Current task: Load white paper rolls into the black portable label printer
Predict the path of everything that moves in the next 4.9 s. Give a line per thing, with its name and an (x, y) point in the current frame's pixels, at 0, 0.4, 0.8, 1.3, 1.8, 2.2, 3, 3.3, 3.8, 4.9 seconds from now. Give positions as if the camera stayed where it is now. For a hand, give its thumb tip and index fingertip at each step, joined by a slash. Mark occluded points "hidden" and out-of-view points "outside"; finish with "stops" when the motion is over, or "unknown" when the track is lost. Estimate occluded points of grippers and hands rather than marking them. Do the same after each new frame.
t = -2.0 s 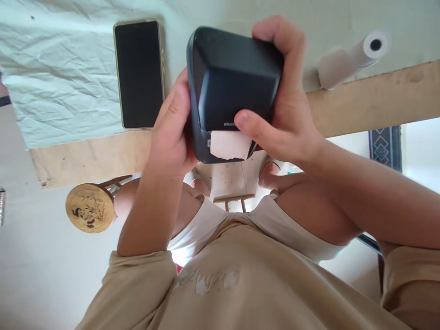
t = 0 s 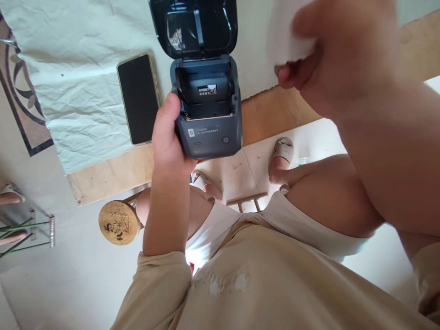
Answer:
black portable label printer: (205, 96) (209, 95) (212, 98) (212, 100) (214, 96) (213, 97) (211, 93) (208, 86) (210, 92) (205, 107)
white paper roll with wide black core: hidden (261, 43) (256, 67) stops
white paper roll with narrow core: (320, 41) (320, 41) (320, 41) (320, 42) (326, 24) outside (208, 90) (196, 115) (212, 122) (205, 152)
left hand: (170, 83)/(200, 85) (180, 79)/(206, 83) (183, 83)/(201, 83) (175, 84)/(202, 88) (172, 94)/(202, 81) (170, 92)/(201, 85) (183, 91)/(197, 87) (186, 106)/(196, 99) (214, 145)/(179, 69) (178, 113)/(192, 87)

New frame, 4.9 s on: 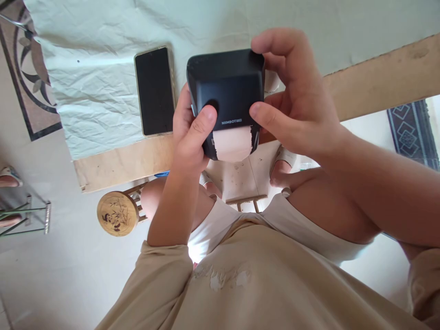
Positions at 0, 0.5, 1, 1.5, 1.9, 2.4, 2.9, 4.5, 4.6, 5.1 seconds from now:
black portable label printer: (226, 103) (225, 104) (230, 101) (229, 98) (227, 99) (228, 96) stops
white paper roll with narrow core: (232, 143) (231, 143) (235, 143) (235, 140) (233, 141) (231, 139) (233, 104) hidden hidden hidden
left hand: (202, 106)/(216, 82) (206, 110)/(216, 80) (181, 99)/(218, 74) (181, 84)/(218, 78) (187, 87)/(213, 90) (189, 81)/(213, 91) (202, 92)/(220, 78) (189, 83)/(214, 76) (195, 86)/(214, 74) (201, 86)/(219, 74)
right hand: (250, 117)/(248, 52) (251, 112)/(245, 63) (255, 111)/(248, 67) (250, 113)/(241, 64) (249, 112)/(233, 64) (245, 115)/(231, 58) (304, 33)/(236, 76) unknown

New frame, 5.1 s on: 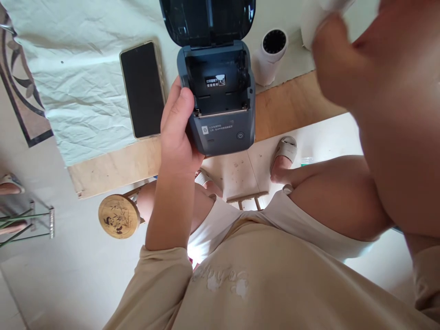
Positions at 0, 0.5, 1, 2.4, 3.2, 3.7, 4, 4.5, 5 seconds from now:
black portable label printer: (217, 90) (216, 90) (216, 89) (220, 101) (220, 86) (219, 99) (220, 101) (218, 95) (216, 93)
white paper roll with wide black core: (270, 55) (267, 52) (310, 29) (223, 80) (226, 110) (231, 135) (228, 139) (230, 136) (221, 137)
left hand: (185, 83)/(206, 68) (186, 79)/(204, 74) (184, 82)/(205, 68) (190, 91)/(206, 75) (225, 126)/(195, 62) (201, 121)/(195, 69) (199, 105)/(203, 73) (166, 70)/(199, 56) (168, 79)/(202, 84)

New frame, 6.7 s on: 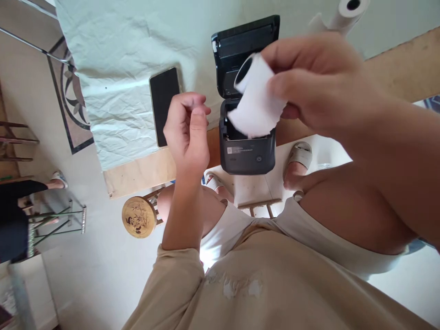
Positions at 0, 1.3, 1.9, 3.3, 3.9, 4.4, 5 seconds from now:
black portable label printer: (247, 128) (247, 128) (250, 107) (245, 99) (255, 105) (252, 103) (251, 101)
white paper roll with wide black core: (258, 93) (403, 14) stops
white paper roll with narrow core: (342, 18) (342, 18) (342, 18) (314, 36) (257, 105) (256, 116) (255, 122)
left hand: (199, 99)/(210, 105) (213, 106)/(223, 109) (221, 109)/(230, 63) (215, 101)/(220, 62) (218, 110)/(250, 68) (253, 128)/(228, 64) (248, 141)/(224, 66)

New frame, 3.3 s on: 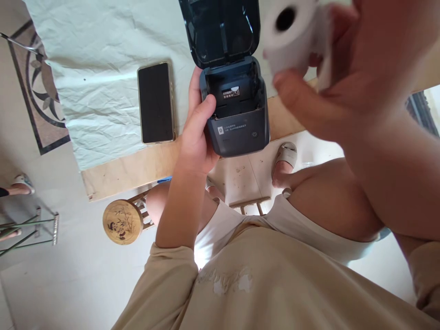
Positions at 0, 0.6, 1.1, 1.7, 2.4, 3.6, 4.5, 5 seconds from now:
black portable label printer: (234, 96) (242, 102) (239, 95) (239, 95) (245, 98) (239, 107) (239, 106) (230, 96)
white paper roll with narrow core: (294, 41) (245, 103) (244, 113) (243, 119) (249, 124) (244, 147) (245, 145) (231, 141)
left hand: (205, 98)/(209, 60) (208, 107)/(238, 68) (241, 124)/(217, 61) (237, 137)/(213, 64) (240, 150)/(215, 63) (234, 122)/(218, 67) (198, 90)/(224, 74) (186, 70)/(236, 78)
right hand: (273, 70)/(267, 37) (260, 93)/(246, 102) (252, 106)/(245, 94) unknown

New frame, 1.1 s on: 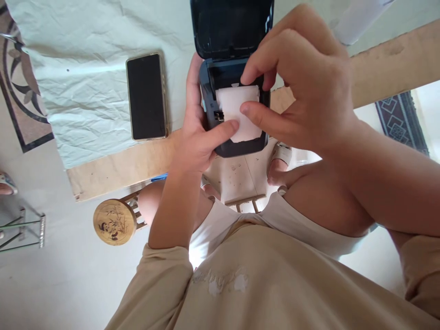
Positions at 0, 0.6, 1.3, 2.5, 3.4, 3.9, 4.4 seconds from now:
black portable label printer: (234, 90) (233, 89) (240, 92) (234, 102) (234, 102) (225, 91) (226, 97)
white paper roll with narrow core: (239, 108) (238, 115) (244, 120) (239, 144) (240, 142) (226, 137) (235, 134)
left hand: (236, 120)/(210, 53) (231, 134)/(206, 56) (235, 147)/(208, 55) (228, 118)/(211, 59) (190, 83)/(218, 66) (176, 60)/(230, 72) (182, 78)/(219, 84)

